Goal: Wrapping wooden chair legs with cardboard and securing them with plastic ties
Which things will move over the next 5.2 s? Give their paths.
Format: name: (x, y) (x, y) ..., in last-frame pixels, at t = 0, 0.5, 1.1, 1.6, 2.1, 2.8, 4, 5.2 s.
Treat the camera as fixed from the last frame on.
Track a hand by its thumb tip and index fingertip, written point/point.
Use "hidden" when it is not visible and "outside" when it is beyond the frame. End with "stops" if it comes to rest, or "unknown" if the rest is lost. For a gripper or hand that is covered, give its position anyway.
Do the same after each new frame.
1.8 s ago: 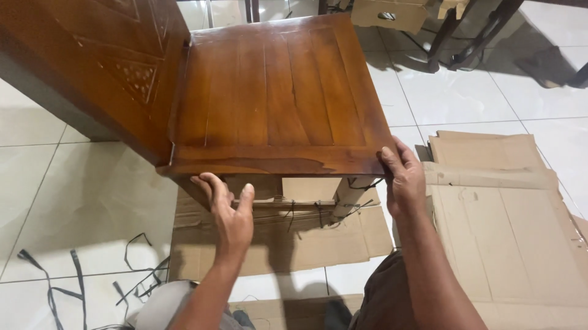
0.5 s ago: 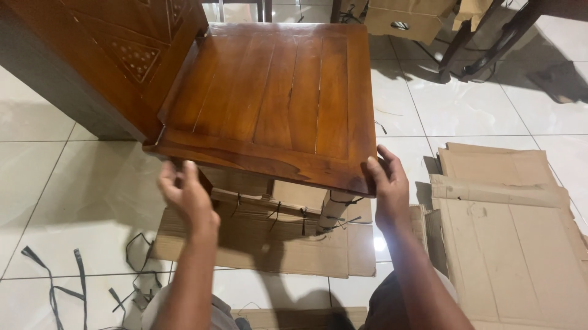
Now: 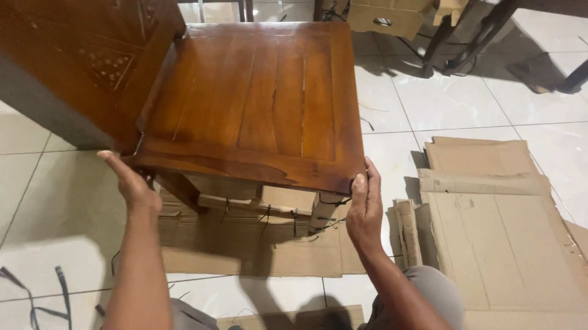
wooden chair: (230, 105) (221, 89) (199, 86) (198, 83) (200, 84) (212, 86) (201, 98) (201, 98)
left hand: (101, 161)/(114, 156) (113, 154)/(122, 156) (159, 169)/(168, 155) (159, 171)/(164, 158) (179, 171)/(183, 166) (224, 200)/(236, 208) (256, 230)/(257, 228) (311, 265)/(308, 262)
right hand: (360, 181)/(364, 157) (362, 139)/(362, 123) (385, 101)/(378, 120) (322, 123)/(343, 123) (338, 99)/(353, 101) (354, 99)/(344, 110) (279, 233)/(280, 238) (362, 258)/(373, 255)

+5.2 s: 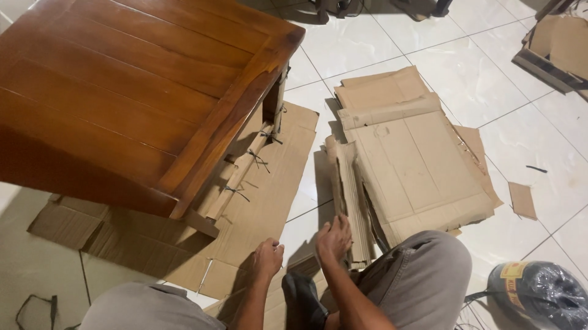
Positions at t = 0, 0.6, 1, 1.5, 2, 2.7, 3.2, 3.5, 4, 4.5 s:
corrugated cardboard strip: (347, 197) (334, 193) (331, 192) (326, 187) (289, 194) (230, 213) (198, 219) (195, 215) (195, 214) (182, 213)
bundle of cardboard strips: (349, 204) (341, 197) (339, 197) (315, 184) stops
left hand: (281, 247)/(277, 245) (283, 247)/(279, 244) (283, 245)/(279, 243) (284, 240)/(282, 237) (275, 223)/(271, 191) (231, 223)/(234, 229) (191, 224)/(193, 216) (195, 212)/(178, 206) (184, 209)/(176, 204) (173, 213)/(155, 196)
right hand: (327, 225)/(336, 219) (340, 228)/(347, 224) (344, 227)/(344, 231) (338, 216)/(340, 220) (301, 220)/(298, 211) (252, 211)/(248, 200) (213, 215)/(214, 208) (202, 212)/(205, 206) (202, 221)/(206, 209) (188, 223)/(195, 210)

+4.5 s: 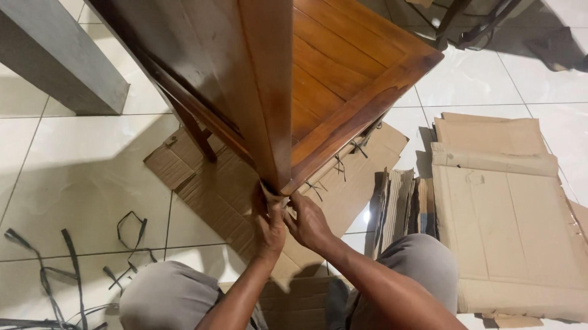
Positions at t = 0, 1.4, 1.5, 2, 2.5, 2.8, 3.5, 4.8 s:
left hand: (274, 198)/(261, 180) (307, 198)/(280, 176) (308, 198)/(286, 176) (305, 196)/(267, 174) (301, 199)/(283, 180) (303, 193)/(285, 175) (269, 200)/(245, 177) (207, 278)/(190, 278)
right hand: (281, 211)/(288, 202) (286, 213)/(291, 196) (282, 217)/(291, 208) (284, 219)/(292, 215) (281, 215)/(290, 212) (279, 213)/(291, 209) (289, 226)/(302, 193) (243, 285)/(246, 273)

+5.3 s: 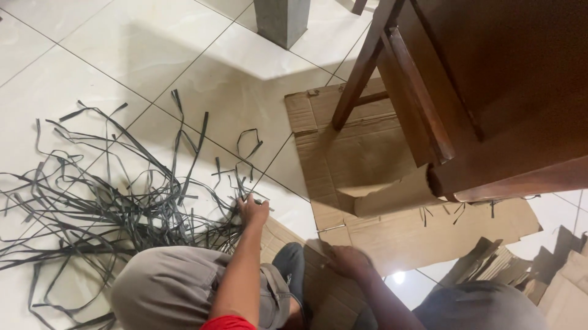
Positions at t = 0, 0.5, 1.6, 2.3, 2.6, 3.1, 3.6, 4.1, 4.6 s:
black plastic tie: hidden (259, 209) (295, 209) (327, 207) (351, 208) (387, 232) (392, 241) (383, 229) (389, 232)
left hand: (265, 202)/(251, 194) (275, 210)/(267, 208) (297, 207)/(295, 205) (331, 205)/(327, 206) (356, 206)/(353, 208) (398, 249)/(394, 244) (400, 244)/(398, 242) (392, 243)/(394, 237) (394, 244)/(395, 238)
right hand: (326, 260)/(333, 257) (324, 262)/(326, 260) (323, 229)/(323, 224) (355, 224)/(347, 230) (374, 242)/(373, 246) (398, 256)/(399, 251) (411, 260)/(409, 258) (414, 251)/(412, 251) (402, 265)/(401, 261)

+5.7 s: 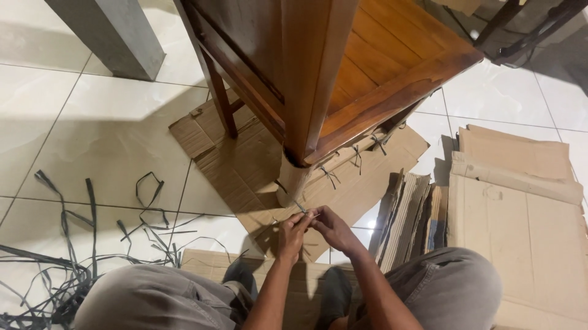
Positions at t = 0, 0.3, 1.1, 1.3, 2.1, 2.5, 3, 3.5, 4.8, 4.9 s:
corrugated cardboard strip: (292, 182) (292, 182) (295, 171) (295, 172) (295, 174) (296, 178) (296, 180) (297, 180) (299, 170) (299, 170)
black plastic tie: (302, 209) (316, 209) (324, 167) (323, 167) (301, 178) (287, 170) (286, 173) (287, 175) (299, 178) (299, 177)
left hand: (312, 214)/(313, 213) (311, 206)/(291, 200) (321, 164)/(286, 151) (319, 170)/(289, 154) (289, 168)/(291, 157) (279, 169)/(285, 161) (282, 169)/(283, 165) (285, 169)/(284, 165) (297, 179)/(291, 184) (298, 180)/(292, 184)
right hand: (310, 222)/(309, 216) (327, 215)/(329, 221) (325, 160)/(324, 168) (323, 163)/(318, 168) (292, 182)/(298, 170) (292, 183)/(301, 178) (292, 183)/(304, 180) (293, 182)/(300, 176) (306, 184)/(311, 178) (307, 184)/(308, 182)

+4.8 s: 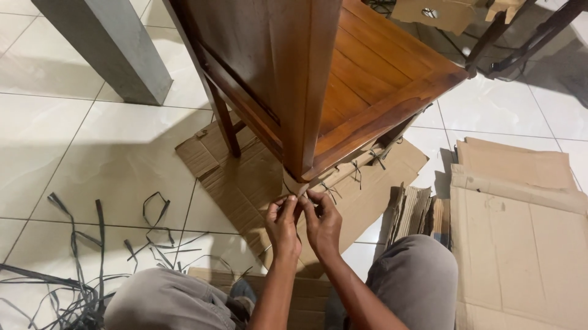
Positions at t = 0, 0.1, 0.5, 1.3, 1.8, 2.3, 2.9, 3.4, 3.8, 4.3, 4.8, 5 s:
left hand: (293, 195)/(288, 199) (294, 195)/(288, 199) (299, 204)/(298, 201) (291, 213)/(295, 208) (292, 213)/(294, 206) (289, 209)/(291, 204) (293, 206)/(293, 204) (289, 203)/(287, 201) (289, 202)/(290, 201) (292, 202)/(293, 202) (295, 200)/(294, 200) (279, 195)/(287, 197)
right hand: (301, 199)/(306, 193) (303, 199)/(304, 197) (292, 216)/(294, 218) (295, 201)/(297, 202) (290, 199)/(292, 204) (297, 198)/(296, 206) (299, 204)/(295, 200) (299, 209)/(290, 198) (297, 214)/(289, 196) (301, 213)/(294, 199) (298, 205)/(298, 204) (298, 204)/(298, 204)

